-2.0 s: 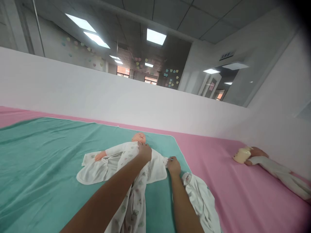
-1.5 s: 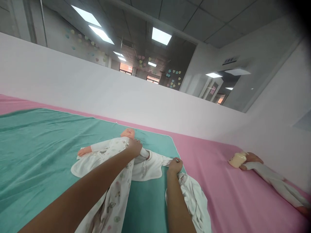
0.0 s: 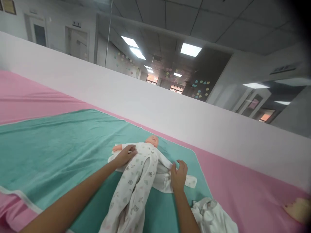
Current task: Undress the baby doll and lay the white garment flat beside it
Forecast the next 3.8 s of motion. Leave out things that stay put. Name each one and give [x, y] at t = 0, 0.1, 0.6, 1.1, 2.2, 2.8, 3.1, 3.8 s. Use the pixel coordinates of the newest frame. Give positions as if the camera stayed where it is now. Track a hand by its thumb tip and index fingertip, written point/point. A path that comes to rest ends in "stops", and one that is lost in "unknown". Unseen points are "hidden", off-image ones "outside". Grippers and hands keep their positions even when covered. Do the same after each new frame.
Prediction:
patterned baby pants: [131, 191] [131, 191] [134, 187] [132, 203] [133, 203] [134, 203] [132, 208] [133, 203]
left hand: [137, 151]/[137, 147] [135, 152]/[135, 149] [137, 156]/[138, 151] [135, 162]/[134, 161] [123, 190]/[132, 171] [128, 184]/[132, 172] [118, 212]/[130, 170] [121, 218]/[135, 193]
right hand: [174, 164]/[176, 160] [163, 163]/[166, 158] [155, 164]/[158, 158] [155, 169]/[155, 172] [148, 195]/[151, 176] [147, 193]/[149, 182] outside/[150, 182] [130, 224]/[142, 188]

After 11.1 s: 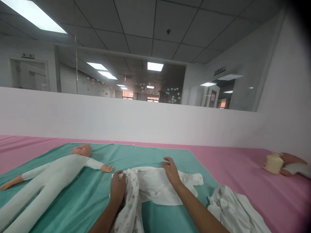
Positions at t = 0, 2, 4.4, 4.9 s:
patterned baby pants: [130, 204] [128, 229] hidden hidden
right hand: [163, 164]/[164, 161] [176, 176]/[173, 177] [153, 221]/[144, 223] [244, 205]/[241, 195]

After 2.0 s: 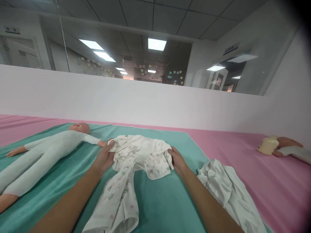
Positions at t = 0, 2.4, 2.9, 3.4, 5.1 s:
white baby shirt with teal print: [228, 193] [228, 193] [228, 193] [233, 210] [147, 222]
right hand: [167, 150]/[165, 151] [142, 183]/[134, 184] [228, 173]/[227, 166] [223, 184]/[212, 165] [154, 165]/[156, 161]

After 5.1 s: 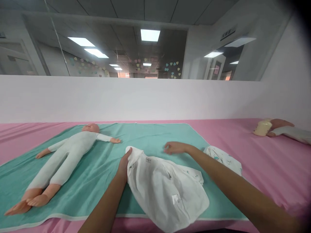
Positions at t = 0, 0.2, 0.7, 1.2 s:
white baby shirt with teal print: [165, 191] [168, 191] [160, 180] [187, 196]
left hand: [134, 149]/[138, 153] [139, 149]/[137, 152] [136, 136]/[130, 139] [178, 176]/[172, 160]
right hand: [164, 152]/[164, 150] [171, 163]/[171, 161] [165, 154]/[167, 149] [196, 149]/[192, 149]

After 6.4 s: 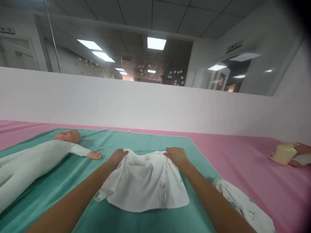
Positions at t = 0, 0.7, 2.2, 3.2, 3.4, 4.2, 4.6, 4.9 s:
white baby shirt with teal print: [145, 181] [146, 176] [152, 177] [149, 177] [146, 175] [148, 172] [144, 176] [151, 176]
left hand: [130, 151]/[126, 154] [128, 151]/[129, 149] [145, 146]/[147, 143] [137, 145]/[140, 142] [132, 147]/[133, 147] unknown
right hand: [166, 152]/[170, 154] [175, 150]/[175, 153] [185, 148]/[184, 153] [187, 154]/[183, 153] [186, 155]/[183, 153] [181, 164]/[182, 161] [149, 169]/[148, 164] [121, 176]/[129, 167]

